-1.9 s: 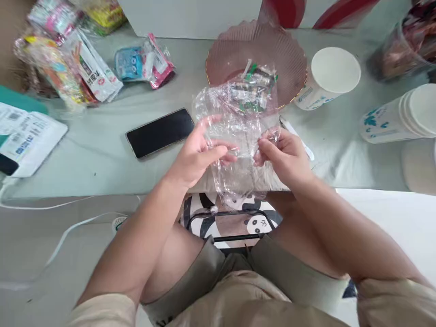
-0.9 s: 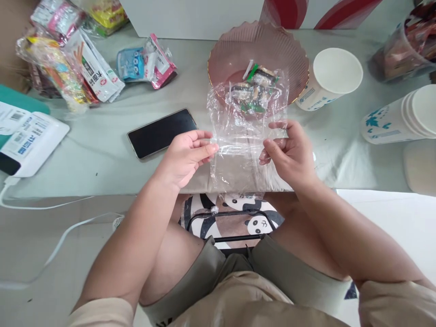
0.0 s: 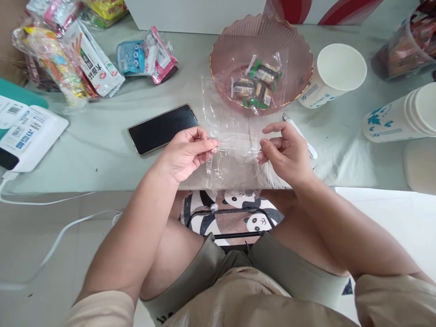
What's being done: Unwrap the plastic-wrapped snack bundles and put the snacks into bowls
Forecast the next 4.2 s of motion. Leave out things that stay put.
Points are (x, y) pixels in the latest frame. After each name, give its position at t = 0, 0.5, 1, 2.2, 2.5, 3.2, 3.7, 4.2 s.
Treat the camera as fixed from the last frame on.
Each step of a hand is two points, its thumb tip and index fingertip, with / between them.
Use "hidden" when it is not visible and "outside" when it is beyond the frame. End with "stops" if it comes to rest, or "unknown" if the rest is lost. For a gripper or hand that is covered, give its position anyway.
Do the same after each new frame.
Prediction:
clear plastic wrap: (237, 138) (238, 137) (240, 137) (235, 141) (234, 143) (240, 146) (243, 146) (242, 142)
left hand: (221, 147)/(202, 142) (221, 149)/(212, 140) (219, 131)/(208, 133) (204, 129)/(209, 135) (205, 139)/(200, 146) (212, 147)/(218, 134) (215, 140)/(220, 145) (212, 123)/(202, 123)
right hand: (255, 141)/(261, 136) (257, 140)/(262, 136) (258, 140)/(263, 136) (259, 142)/(262, 138) (256, 140)/(265, 138) (259, 140)/(266, 138) (259, 137)/(269, 137) (265, 132)/(274, 133)

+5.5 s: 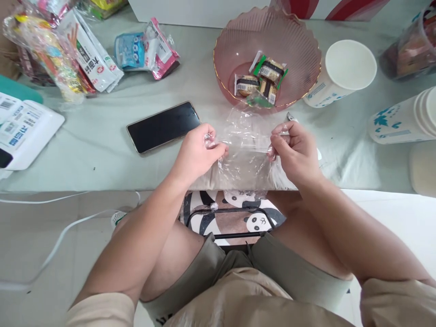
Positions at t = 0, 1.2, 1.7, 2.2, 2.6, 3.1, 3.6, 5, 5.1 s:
clear plastic wrap: (245, 147) (252, 130) (245, 158) (236, 165) (236, 159) (257, 131) (252, 133) (264, 135) (263, 137)
left hand: (223, 149)/(211, 144) (214, 127)/(214, 122) (233, 142)/(238, 133) (220, 115)/(211, 124) (214, 110)/(214, 120) (234, 139)/(218, 121) (232, 153)/(229, 133) (251, 142)/(241, 135) (249, 148)/(241, 141)
right hand: (264, 131)/(273, 136) (284, 119)/(288, 127) (286, 145)/(286, 147) (261, 143)/(262, 147) (273, 128)/(269, 148) (295, 120)/(283, 132) (274, 151)/(289, 116) (265, 140)/(265, 137) (268, 141)/(266, 135)

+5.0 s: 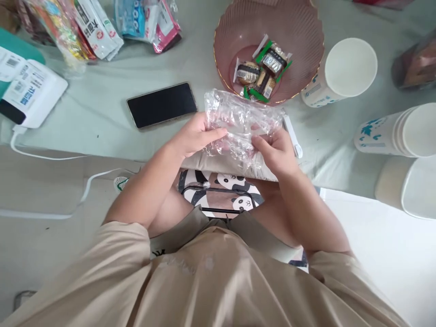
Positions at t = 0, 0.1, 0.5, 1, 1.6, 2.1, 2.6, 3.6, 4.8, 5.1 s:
clear plastic wrap: (242, 132) (242, 134) (235, 137) (230, 141) (236, 137) (245, 136) (282, 115) (349, 79) stops
bundle of blue and white snack packets: (133, 18) (133, 18) (133, 18) (133, 18) (133, 18) (133, 18) (133, 18) (133, 18) (230, 110) (231, 133)
left hand: (234, 135)/(229, 126) (232, 140)/(228, 131) (218, 120)/(219, 131) (222, 137)/(234, 115) (235, 142)/(244, 132) (244, 146)/(246, 121) (239, 128)/(239, 117) (147, 59)/(150, 64) (221, 110)/(221, 98) (231, 134)/(218, 91)
right hand: (249, 134)/(251, 131) (251, 135)/(252, 130) (266, 148)/(249, 148) (234, 152)/(236, 128) (240, 146)/(251, 111) (248, 137)/(255, 129) unknown

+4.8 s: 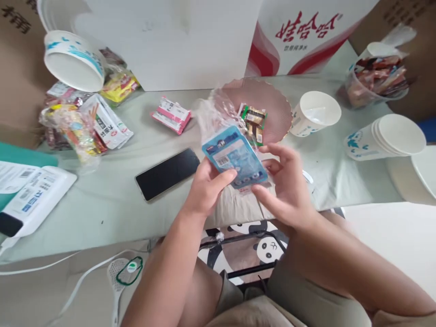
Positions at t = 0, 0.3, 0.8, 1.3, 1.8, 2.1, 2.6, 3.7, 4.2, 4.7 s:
bundle of blue and white snack packets: (235, 159) (241, 178) (245, 185) (232, 168) (229, 170) (235, 172) (232, 167) (242, 172) (245, 176) (257, 190)
white utility knife: (307, 179) (307, 179) (307, 179) (307, 179) (290, 163) (280, 182) (259, 197) (285, 173) stops
left hand: (241, 168)/(233, 156) (252, 184)/(233, 153) (250, 181)/(235, 172) (252, 177)/(244, 168) (234, 178)/(232, 163) (239, 197)/(245, 179) (237, 191)/(234, 179) (246, 182)/(232, 161) unknown
right hand: (244, 187)/(252, 157) (261, 190)/(261, 183) (263, 203)/(261, 168) (255, 214)/(246, 192) (292, 168)/(292, 166) (274, 179)/(277, 186) (247, 200)/(257, 212) (249, 205)/(255, 191) (266, 224)/(264, 230) (282, 216)/(278, 196)

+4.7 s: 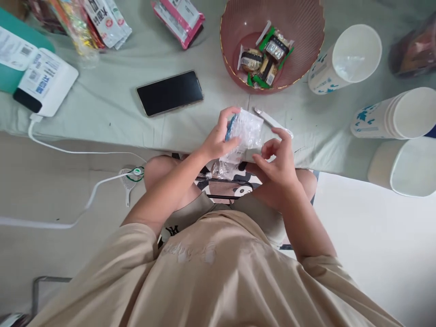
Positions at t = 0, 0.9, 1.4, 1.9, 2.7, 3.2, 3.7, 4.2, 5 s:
bundle of blue and white snack packets: (244, 134) (253, 123) (245, 130) (239, 131) (244, 132) (309, 137) (250, 46) stops
clear plastic wrap: (230, 162) (265, 116) (263, 130) (262, 127) (242, 98) (234, 123) (234, 131) (241, 137) (248, 149)
right hand: (255, 158)/(259, 141) (241, 134)/(254, 125) (270, 133)/(271, 142) (266, 154)/(266, 152) (240, 127)/(241, 122) (303, 132)/(303, 131) unknown

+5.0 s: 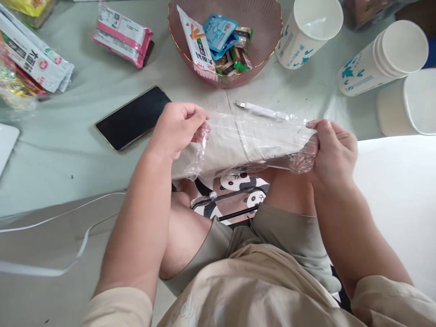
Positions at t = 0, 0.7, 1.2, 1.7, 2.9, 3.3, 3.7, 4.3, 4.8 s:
clear plastic wrap: (249, 145) (209, 141) (226, 122) (223, 127) (207, 74) (226, 88) (226, 98) (238, 128) (234, 151)
left hand: (207, 109)/(210, 121) (194, 95)/(196, 110) (182, 90)/(190, 106) (170, 96)/(171, 90) (154, 93)/(110, 66) (160, 108)/(138, 90) (155, 116)/(153, 113) (173, 94)/(159, 104) (223, 111)/(208, 105)
right hand: (323, 110)/(307, 128) (229, 138)/(228, 107) (290, 66)/(265, 101) (290, 78)/(273, 100) (289, 83)/(290, 72) (306, 98)/(303, 87) (294, 109)/(295, 107) (296, 101)/(314, 81) (238, 151)/(229, 135)

